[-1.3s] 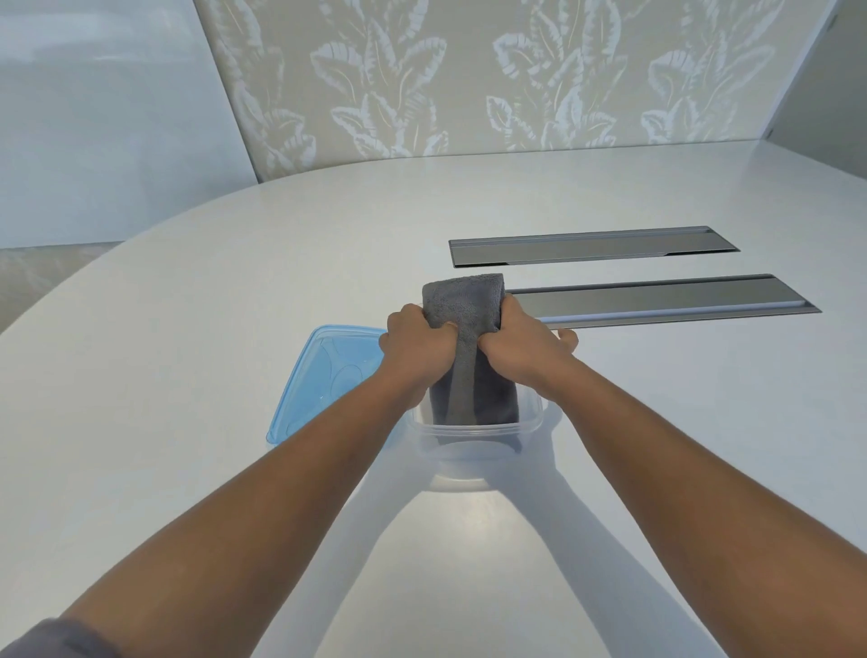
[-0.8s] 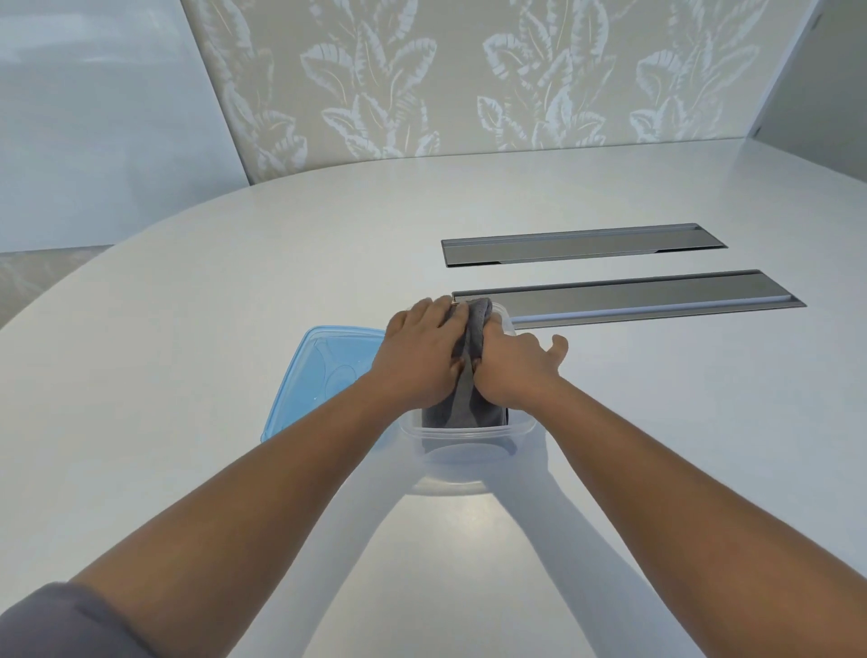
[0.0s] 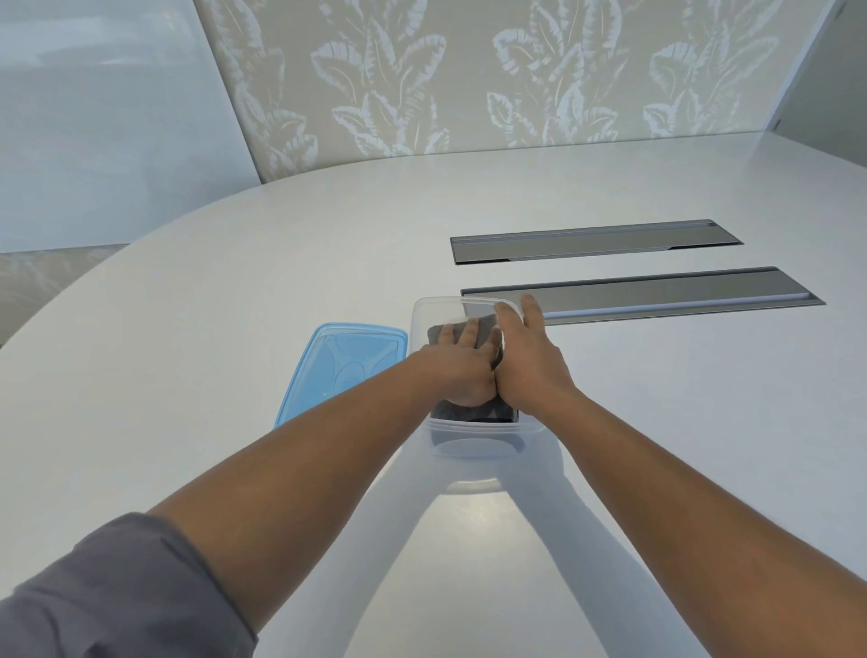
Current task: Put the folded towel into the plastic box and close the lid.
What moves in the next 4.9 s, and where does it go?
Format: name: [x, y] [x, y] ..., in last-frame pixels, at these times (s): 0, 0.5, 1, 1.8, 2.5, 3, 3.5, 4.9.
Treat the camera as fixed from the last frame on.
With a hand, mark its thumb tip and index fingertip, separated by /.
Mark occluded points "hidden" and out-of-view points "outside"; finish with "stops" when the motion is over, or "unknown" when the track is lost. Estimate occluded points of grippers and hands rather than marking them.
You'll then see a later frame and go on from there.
blue plastic lid: [341, 377] [341, 377] [341, 377] [341, 385] [343, 351] [392, 286] [447, 296] [464, 362]
left hand: [495, 379]/[496, 326] [512, 401]/[501, 347] [516, 399]/[500, 349] [399, 392]/[378, 392] [368, 330]/[349, 332] [392, 253]/[357, 261] [411, 313]/[396, 283] [407, 341]/[406, 348]
right hand: [503, 349]/[501, 303] [504, 360]/[509, 297] [503, 382]/[524, 317] [516, 372]/[526, 319] [517, 371]/[525, 320] [506, 368]/[520, 321] [519, 303]/[502, 319] [497, 331]/[503, 331]

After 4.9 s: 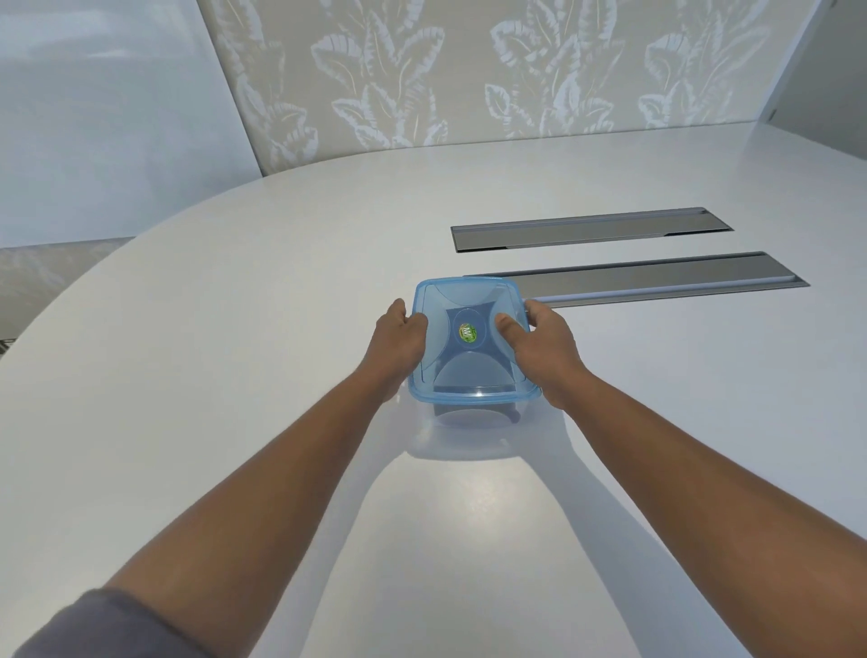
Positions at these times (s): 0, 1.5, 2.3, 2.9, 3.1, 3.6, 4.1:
folded dark gray towel: [473, 357] [470, 361] [468, 364] [469, 362] [469, 362] [469, 359] [447, 358]
blue plastic lid: [470, 336] [469, 345] [468, 343] [466, 345] [465, 346] [466, 343] [443, 341]
clear plastic box: [473, 369] [469, 381] [472, 376] [470, 374] [469, 374] [469, 371] [447, 369]
left hand: [415, 320]/[414, 326] [420, 283]/[424, 296] [452, 295]/[449, 306] [432, 327]/[430, 304] [414, 325]/[431, 317] [411, 331]/[430, 332] [393, 327]/[412, 333]
right hand: [500, 309]/[505, 310] [507, 278]/[503, 291] [480, 321]/[495, 316] [507, 329]/[501, 325] [518, 326]/[513, 321] [509, 330]/[495, 329] [487, 326]/[475, 329]

